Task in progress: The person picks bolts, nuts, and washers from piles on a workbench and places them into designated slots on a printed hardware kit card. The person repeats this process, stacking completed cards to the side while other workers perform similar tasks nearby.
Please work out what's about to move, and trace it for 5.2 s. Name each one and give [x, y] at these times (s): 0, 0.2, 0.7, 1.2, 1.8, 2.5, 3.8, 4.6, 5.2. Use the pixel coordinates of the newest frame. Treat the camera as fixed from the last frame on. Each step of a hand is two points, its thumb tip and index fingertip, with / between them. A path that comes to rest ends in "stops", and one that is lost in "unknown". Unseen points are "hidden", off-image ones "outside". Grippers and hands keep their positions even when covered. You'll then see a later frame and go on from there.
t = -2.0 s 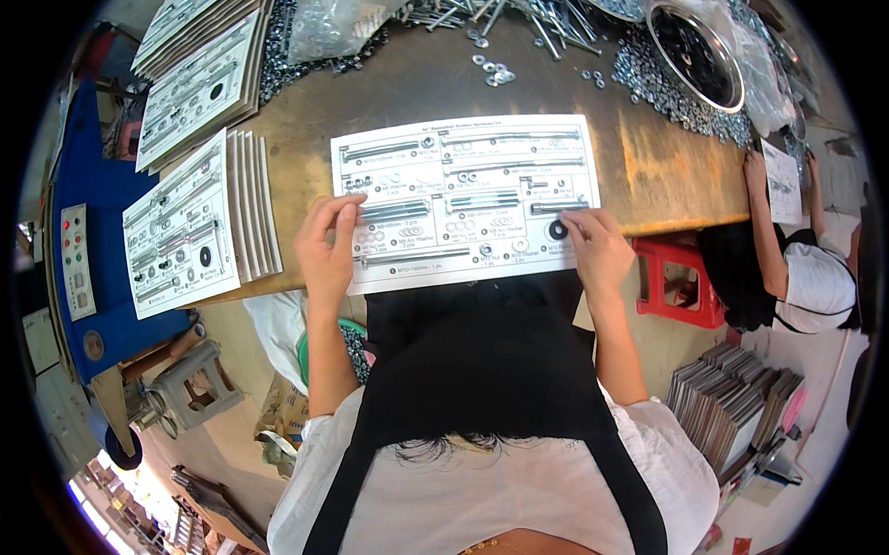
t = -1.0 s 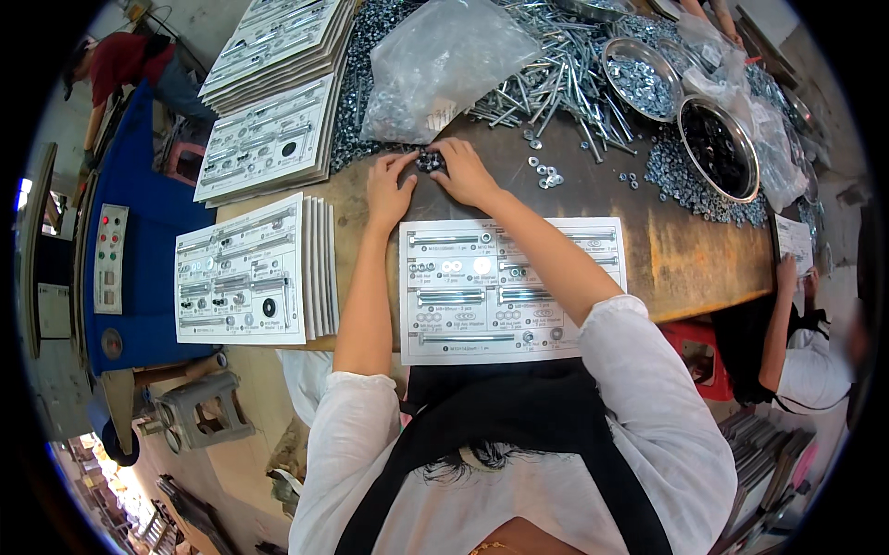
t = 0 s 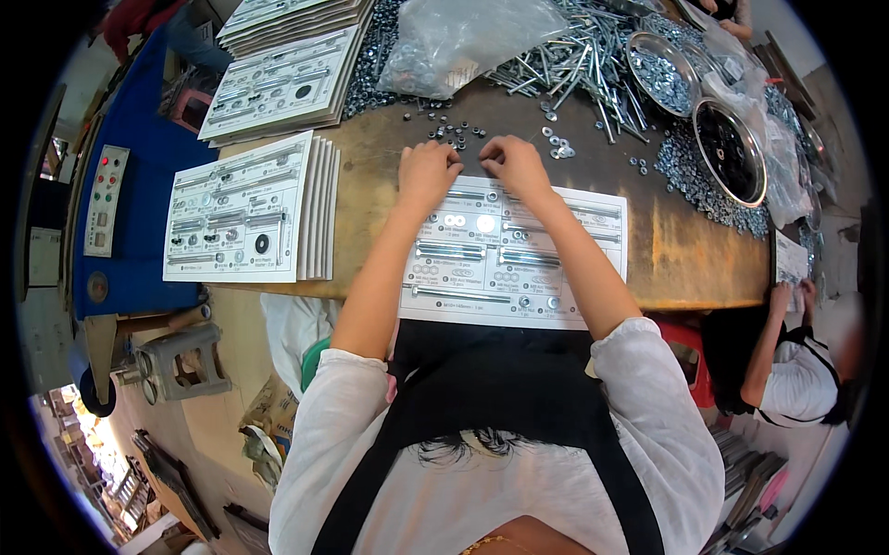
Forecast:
left hand: [460, 166]/[452, 163] [458, 166]/[450, 163] [461, 166]/[451, 162] [462, 165]/[452, 159] [460, 162]/[449, 159] [481, 216]/[478, 207] [419, 155]/[415, 144] [420, 275]/[421, 254] [413, 242]/[418, 233]
right hand: [484, 164]/[485, 153] [482, 143]/[481, 131] [485, 138]/[487, 129] [508, 148]/[508, 138] [523, 195]/[519, 179] [509, 238]/[511, 223] [464, 156]/[467, 144] [434, 274]/[435, 263] [569, 151]/[574, 144]

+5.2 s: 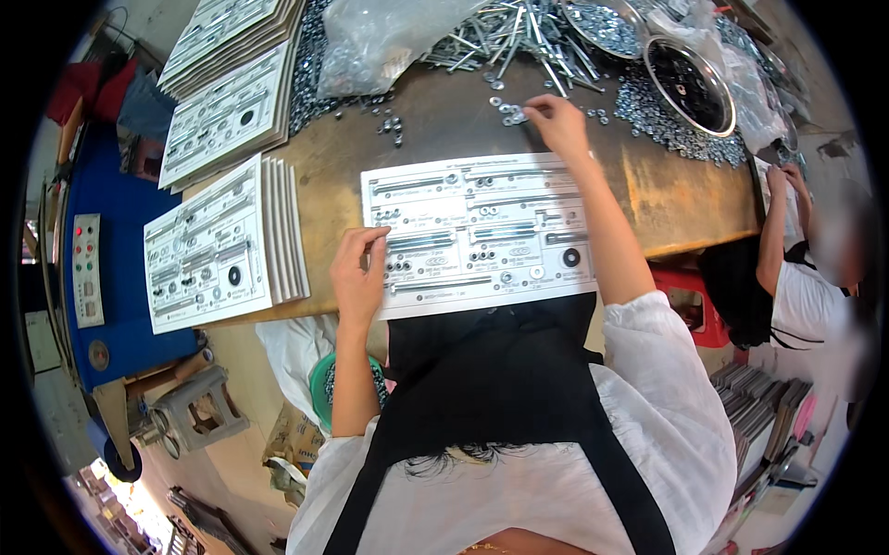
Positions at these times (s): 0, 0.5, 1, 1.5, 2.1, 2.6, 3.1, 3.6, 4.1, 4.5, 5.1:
small bunch of steel washers: hidden hidden hidden [518, 138] [514, 136] [518, 250] stops
left hand: [380, 242]/[384, 232] [422, 227]/[426, 218] [506, 176]/[511, 170] [503, 156]/[502, 148] [508, 145]/[505, 133] [521, 261]/[518, 246] [508, 263]/[507, 246] [497, 141]/[494, 136] [489, 121]/[481, 113] [495, 107]/[489, 103] [468, 103]/[472, 100]
right hand: [524, 118]/[527, 110] [525, 141]/[524, 134] [507, 128]/[505, 124] [525, 123]/[519, 122] [532, 125]/[521, 117] [566, 204]/[555, 193] [529, 257]/[527, 244] [523, 134]/[517, 124] [524, 123]/[521, 118] [504, 124]/[508, 116] [492, 111]/[493, 109]

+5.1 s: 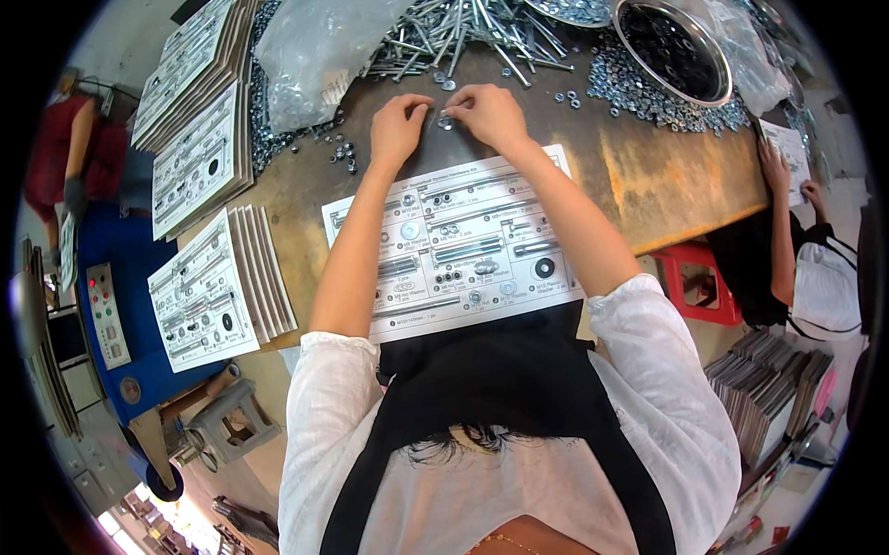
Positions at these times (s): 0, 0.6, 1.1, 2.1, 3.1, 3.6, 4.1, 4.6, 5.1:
small bunch of steel washers: [444, 119] [447, 121] [446, 123] [414, 158] [405, 284] stops
single steel washer: hidden hidden hidden hidden [476, 124] [484, 122] [620, 236] hidden hidden
left hand: [425, 107]/[429, 102] [440, 120]/[436, 113] [441, 118]/[438, 112] [413, 169]/[404, 159] [407, 292]/[402, 278] [389, 287]/[388, 278] [375, 265]/[377, 258] [378, 269]/[382, 262] [437, 205]/[440, 192]
right hand: [450, 113]/[452, 109] [451, 126]/[455, 116] [450, 122]/[455, 114] [430, 157]/[428, 148] [504, 175]/[495, 169] [484, 123]/[488, 109] [625, 231]/[626, 216] [628, 278]/[630, 273] [636, 257]/[639, 257]

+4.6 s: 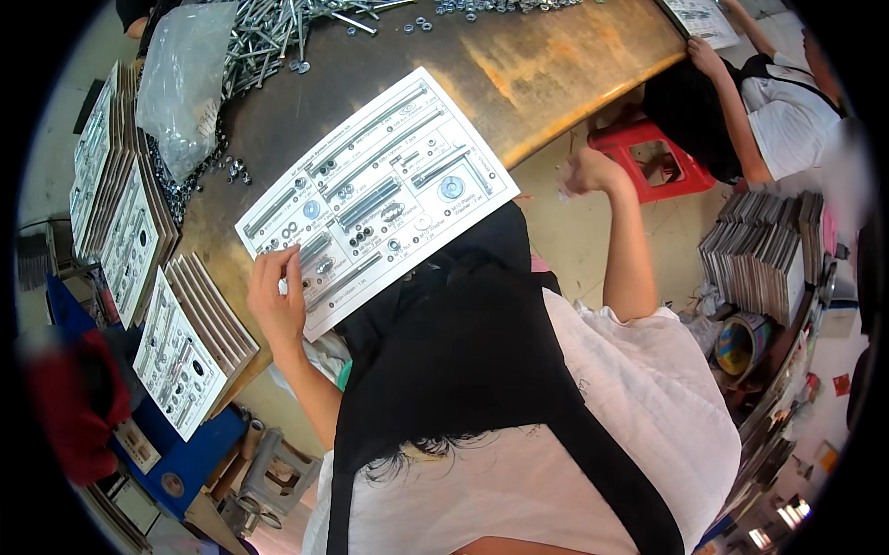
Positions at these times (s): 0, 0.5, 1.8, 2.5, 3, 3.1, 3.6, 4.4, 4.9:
left hand: [292, 258]/[293, 250] [318, 174]/[318, 162] [277, 141]/[270, 143] [327, 125]/[316, 122] [335, 103]/[330, 99] [328, 102]/[325, 99] [414, 116]/[405, 107] [412, 126]/[402, 113] [403, 132]/[393, 123]
right hand: [565, 172]/[565, 167] [568, 151]/[572, 150] [305, 65]/[304, 63] [372, 65]/[358, 64] [468, 79]/[454, 76] [471, 82]/[457, 78] [467, 84]/[455, 80] [463, 87]/[452, 81] [418, 112]/[423, 113]

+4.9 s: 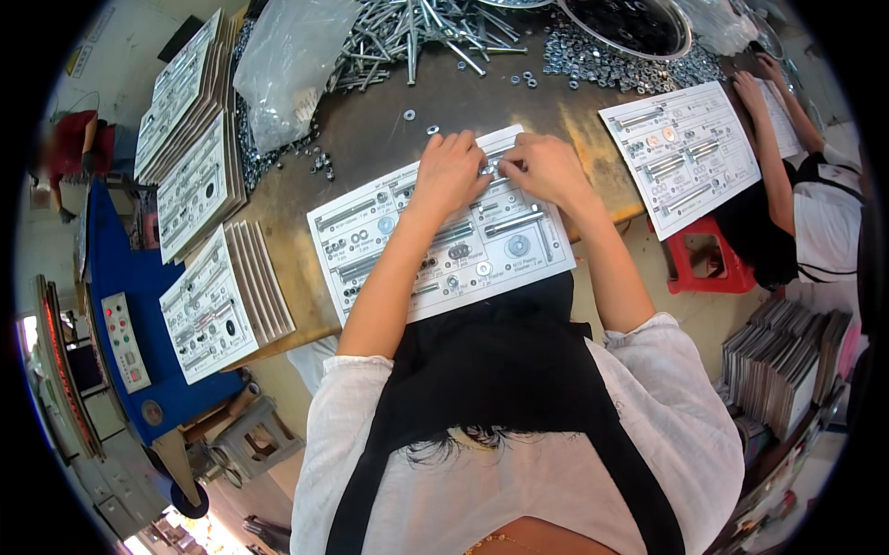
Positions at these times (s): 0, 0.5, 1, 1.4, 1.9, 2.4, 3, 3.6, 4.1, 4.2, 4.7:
printed hardware kit card: [442, 226] [442, 226] [437, 232] [433, 234] [308, 257] [215, 293] [221, 305] [206, 310] stops
left hand: [486, 178]/[480, 167] [491, 168]/[485, 160] [312, 278]/[308, 280] [350, 329]/[340, 303] [249, 368]/[237, 342] [181, 370]/[174, 350] [185, 365]/[182, 350] [186, 343]/[183, 340] [171, 345]/[168, 344] [167, 362]/[165, 359] [297, 335]/[293, 331]
right hand: [506, 165]/[510, 166] [513, 160]/[514, 160] [555, 176]/[553, 163] [557, 180]/[545, 169] [437, 137]/[425, 126] [249, 253]/[247, 243] [239, 274]/[242, 262] [291, 230]/[287, 228] [353, 215]/[346, 213] [387, 187]/[379, 183] [726, 185]/[723, 182]

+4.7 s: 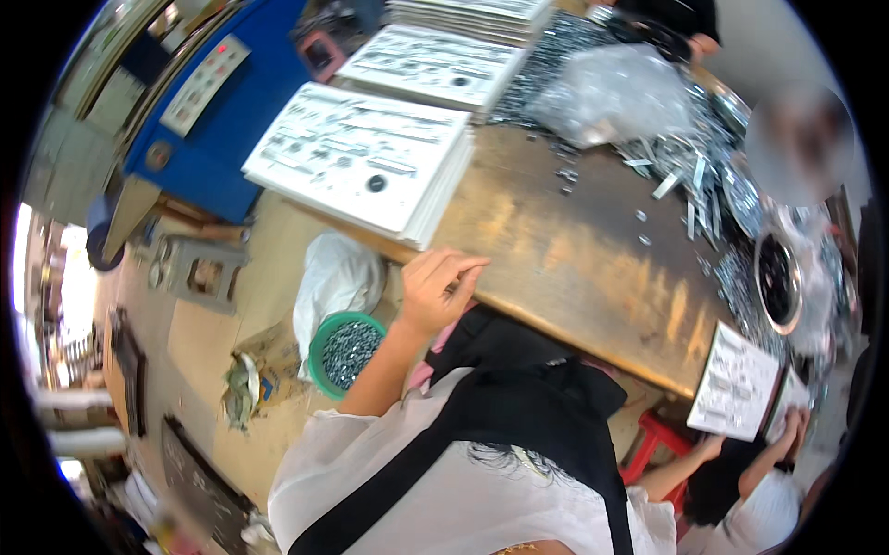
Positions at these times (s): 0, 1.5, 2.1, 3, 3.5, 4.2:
printed hardware kit card: [735, 383] [590, 303] [583, 299] stops
handful of shiny washers: hidden hidden hidden [732, 183] [728, 176] [695, 182]
left hand: [466, 266]/[473, 261] [483, 307]/[485, 316] [477, 248]/[475, 259] [491, 243]/[487, 245] [475, 244]/[470, 245] [470, 245]/[464, 244]
right hand: [729, 424]/[727, 422] [562, 369]/[550, 358] [675, 206]/[675, 191] [705, 177]/[719, 171] [711, 168]/[720, 174] [711, 163]/[700, 162]

